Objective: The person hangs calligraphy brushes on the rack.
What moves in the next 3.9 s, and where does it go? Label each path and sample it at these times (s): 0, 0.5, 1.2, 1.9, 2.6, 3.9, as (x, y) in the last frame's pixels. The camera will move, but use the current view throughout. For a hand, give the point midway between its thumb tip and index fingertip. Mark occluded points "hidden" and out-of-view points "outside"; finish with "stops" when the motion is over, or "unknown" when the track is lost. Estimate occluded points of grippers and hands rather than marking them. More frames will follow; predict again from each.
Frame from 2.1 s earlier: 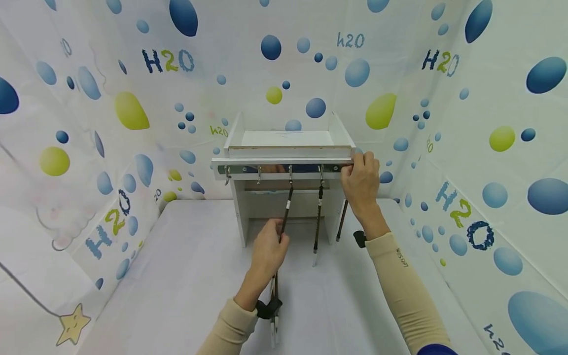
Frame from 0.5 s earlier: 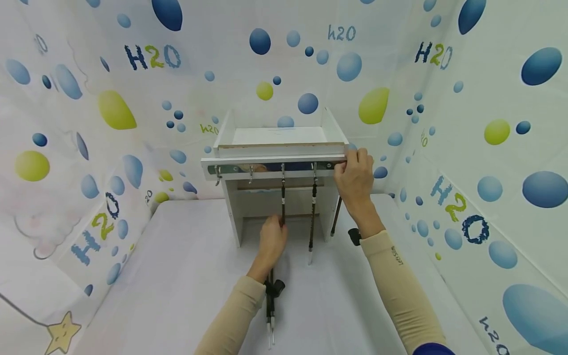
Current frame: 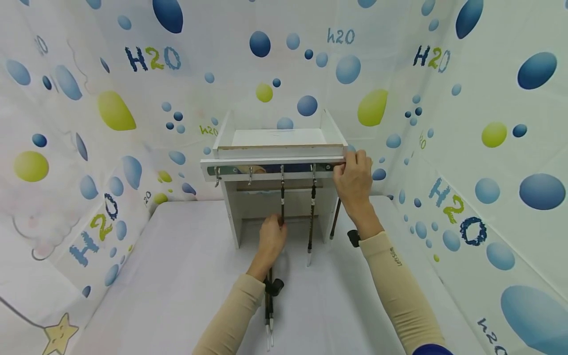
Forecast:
brown calligraphy brush with white tip: (267, 296) (267, 296) (267, 296) (267, 296) (265, 293) (259, 284)
left hand: (277, 222) (273, 221) (253, 245) (256, 274) (257, 278) (253, 274)

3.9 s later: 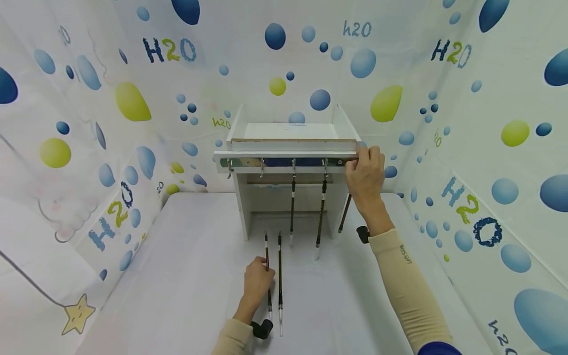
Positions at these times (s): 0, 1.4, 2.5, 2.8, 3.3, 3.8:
brown calligraphy brush with white tip: (268, 276) (260, 234) (259, 231) (258, 230) (258, 228) (260, 223)
left hand: (262, 266) (253, 230) (253, 224) (252, 222) stops

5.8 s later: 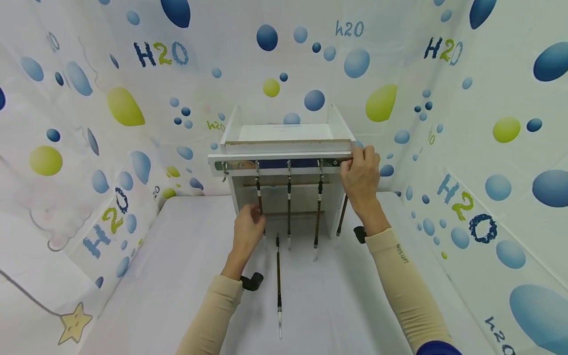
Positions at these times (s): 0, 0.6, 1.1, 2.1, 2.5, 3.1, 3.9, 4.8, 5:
long brown calligraphy brush with white tip: (279, 283) (279, 283) (279, 283) (278, 282) (280, 282) (279, 281) (276, 274) (272, 261) (271, 257)
left hand: (254, 212) (257, 231) (264, 258) (272, 273) (273, 274) (272, 275) (269, 265) (265, 256) (264, 252)

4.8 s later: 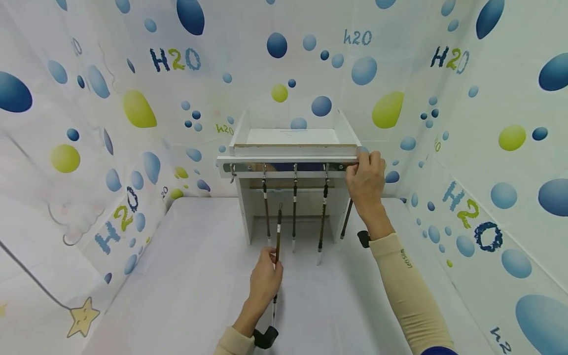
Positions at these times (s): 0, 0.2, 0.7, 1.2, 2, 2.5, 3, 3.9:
long brown calligraphy brush with white tip: (277, 261) (276, 258) (263, 248) (245, 243) (239, 241) (239, 236) (238, 221) (239, 216)
left hand: (270, 257) (269, 253) (256, 244) (237, 239) (231, 235) (231, 234) (232, 226) (234, 221)

